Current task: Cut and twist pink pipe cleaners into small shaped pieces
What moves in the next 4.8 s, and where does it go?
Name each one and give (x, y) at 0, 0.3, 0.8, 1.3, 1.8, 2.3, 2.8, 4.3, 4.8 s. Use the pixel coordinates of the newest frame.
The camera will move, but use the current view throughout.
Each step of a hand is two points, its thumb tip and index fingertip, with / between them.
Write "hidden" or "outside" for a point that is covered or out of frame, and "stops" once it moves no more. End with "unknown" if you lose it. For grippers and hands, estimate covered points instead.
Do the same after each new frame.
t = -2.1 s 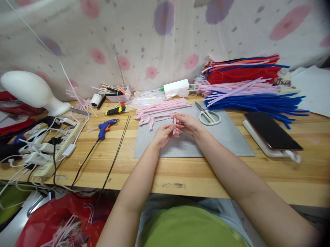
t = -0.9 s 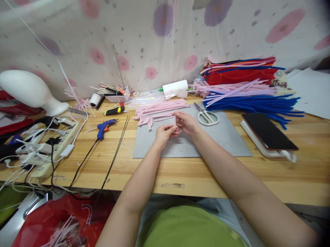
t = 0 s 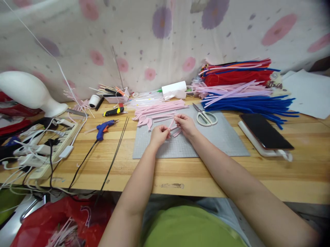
small bunch of short pink pipe cleaners: (171, 124) (172, 125) (175, 126) (173, 126) (163, 126) (161, 128) (160, 126) (164, 125) (164, 123)
left hand: (172, 129)/(170, 131) (172, 130)/(171, 132) (175, 133)/(175, 135) (171, 128)/(172, 129) (160, 120)/(159, 123) (154, 121)/(153, 123) (162, 123)/(159, 121) (164, 124)/(162, 123) (167, 125)/(163, 124)
right hand: (174, 118)/(176, 119) (174, 117)/(177, 119) (175, 120)/(176, 121) (176, 116)/(177, 118) (168, 128)/(170, 129) (176, 124)/(174, 122) (173, 120)/(175, 121) (173, 127)/(173, 125) (173, 121)/(172, 119)

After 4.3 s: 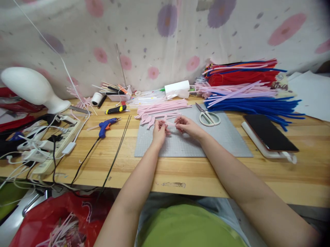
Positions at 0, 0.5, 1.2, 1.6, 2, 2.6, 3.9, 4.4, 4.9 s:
small bunch of short pink pipe cleaners: (166, 123) (166, 122) (173, 125) (172, 125) (171, 123) (171, 122) (172, 122) (174, 123) (175, 124)
left hand: (166, 123)/(164, 122) (169, 123)/(165, 123) (175, 124)/(171, 127) (176, 127)/(171, 126) (172, 125)/(167, 126) (168, 126)/(168, 125) (173, 124)/(170, 125) (171, 123)/(172, 124) (176, 126)/(176, 129)
right hand: (175, 126)/(176, 124) (176, 120)/(175, 118) (171, 122)/(175, 125) (174, 118)/(175, 122) (179, 112)/(175, 113) (177, 113)/(175, 117) (174, 120)/(175, 121) (176, 117)/(178, 118) (175, 118)/(177, 119)

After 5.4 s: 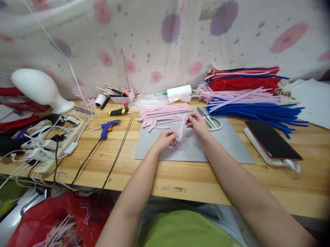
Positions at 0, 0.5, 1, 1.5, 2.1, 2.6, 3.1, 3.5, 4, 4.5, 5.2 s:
small bunch of short pink pipe cleaners: (181, 128) (178, 128) (178, 128) (178, 128) (183, 125) (179, 131) (178, 132) (178, 131) (179, 132) (176, 133) (173, 134)
left hand: (178, 135)/(178, 138) (176, 132)/(175, 135) (177, 128)/(182, 132) (178, 128)/(180, 133) (181, 129)/(182, 136) (179, 126)/(186, 129) (180, 126)/(182, 129) (181, 127)/(181, 131) (181, 129)/(183, 130) (178, 130)/(179, 130) (174, 133)/(174, 129)
right hand: (187, 115)/(189, 117) (181, 119)/(179, 120) (180, 119)/(179, 120) (181, 119)/(180, 119) (185, 115)/(188, 117) (181, 119)/(180, 120) (177, 121)/(177, 122) (178, 120)/(177, 121) (178, 119)/(181, 121) (174, 124)/(176, 125) (173, 126)/(175, 126)

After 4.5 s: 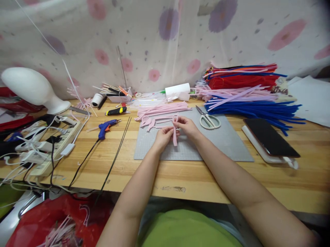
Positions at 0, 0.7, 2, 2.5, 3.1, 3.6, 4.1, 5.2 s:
small bunch of short pink pipe cleaners: (175, 132) (172, 134) (170, 132) (168, 131) (157, 132) (163, 134) stops
short pink pipe cleaner piece: hidden hidden hidden hidden hidden (169, 120) (166, 122) (178, 123)
left hand: (176, 129)/(178, 129) (173, 133)/(172, 128) (172, 131)/(172, 128) (168, 125)/(165, 124) (154, 125)/(152, 123) (162, 124)/(159, 121) (166, 124)/(165, 127) (165, 132)/(163, 132)
right hand: (173, 123)/(175, 124) (172, 125)/(174, 125) (171, 125)/(174, 127) (168, 127)/(169, 122) (174, 125)/(174, 125) (171, 123)/(174, 124) (169, 126)/(172, 126) (186, 130)/(186, 126)

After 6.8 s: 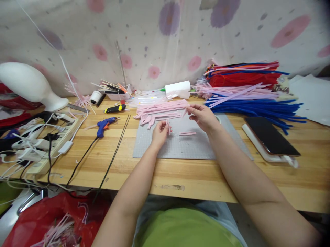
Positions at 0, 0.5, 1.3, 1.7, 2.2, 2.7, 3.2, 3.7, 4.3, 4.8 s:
small bunch of short pink pipe cleaners: (169, 128) (171, 130) (172, 130) (168, 129) (168, 130) (168, 127) (166, 125) (173, 120) (171, 120) (174, 124)
short pink pipe cleaner piece: (185, 113) (177, 116) (176, 120) (180, 121) (179, 122) hidden hidden hidden hidden hidden
pair of short pink pipe cleaner pieces: (188, 134) (188, 134) (188, 134) (188, 134) (185, 135) (173, 124) (169, 123) (178, 122) (177, 115) (179, 114)
left hand: (170, 124)/(168, 124) (173, 126)/(171, 126) (174, 127)/(172, 126) (171, 126)/(169, 124) (170, 125)/(168, 124) (169, 126)/(166, 126) (167, 127)/(164, 122) (173, 129)/(170, 121) (175, 125)/(176, 128) (177, 125)/(177, 127)
right hand: (186, 108)/(187, 110) (181, 110)/(183, 110) (178, 114)/(180, 112) (181, 115)/(182, 113) (190, 134)/(187, 132) (177, 127)/(177, 125) (171, 126)/(172, 126) (174, 115)/(178, 116) (173, 117)/(174, 115) (172, 118)/(174, 121)

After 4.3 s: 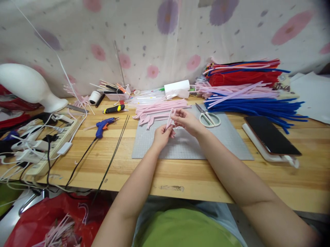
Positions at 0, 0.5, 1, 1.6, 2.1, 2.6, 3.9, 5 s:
small bunch of short pink pipe cleaners: (170, 120) (173, 124) (173, 131) (175, 130) (177, 128) (171, 124) (165, 122) (168, 125)
pair of short pink pipe cleaner pieces: (176, 115) (177, 114) (178, 114) (181, 113) (183, 111) (179, 119) (173, 119) (179, 114)
left hand: (174, 125)/(175, 128) (176, 126)/(176, 127) (177, 126)/(177, 129) (179, 126)/(175, 128) (181, 124)/(178, 129) (175, 123)/(176, 125) (173, 125)/(169, 126) (171, 124)/(171, 123)
right hand: (172, 117)/(173, 115) (171, 118)/(174, 121) (173, 117)/(175, 121) (175, 114)/(177, 117) (177, 113)/(181, 116) (178, 114)/(178, 115) (172, 123)/(174, 115) (181, 110)/(181, 102)

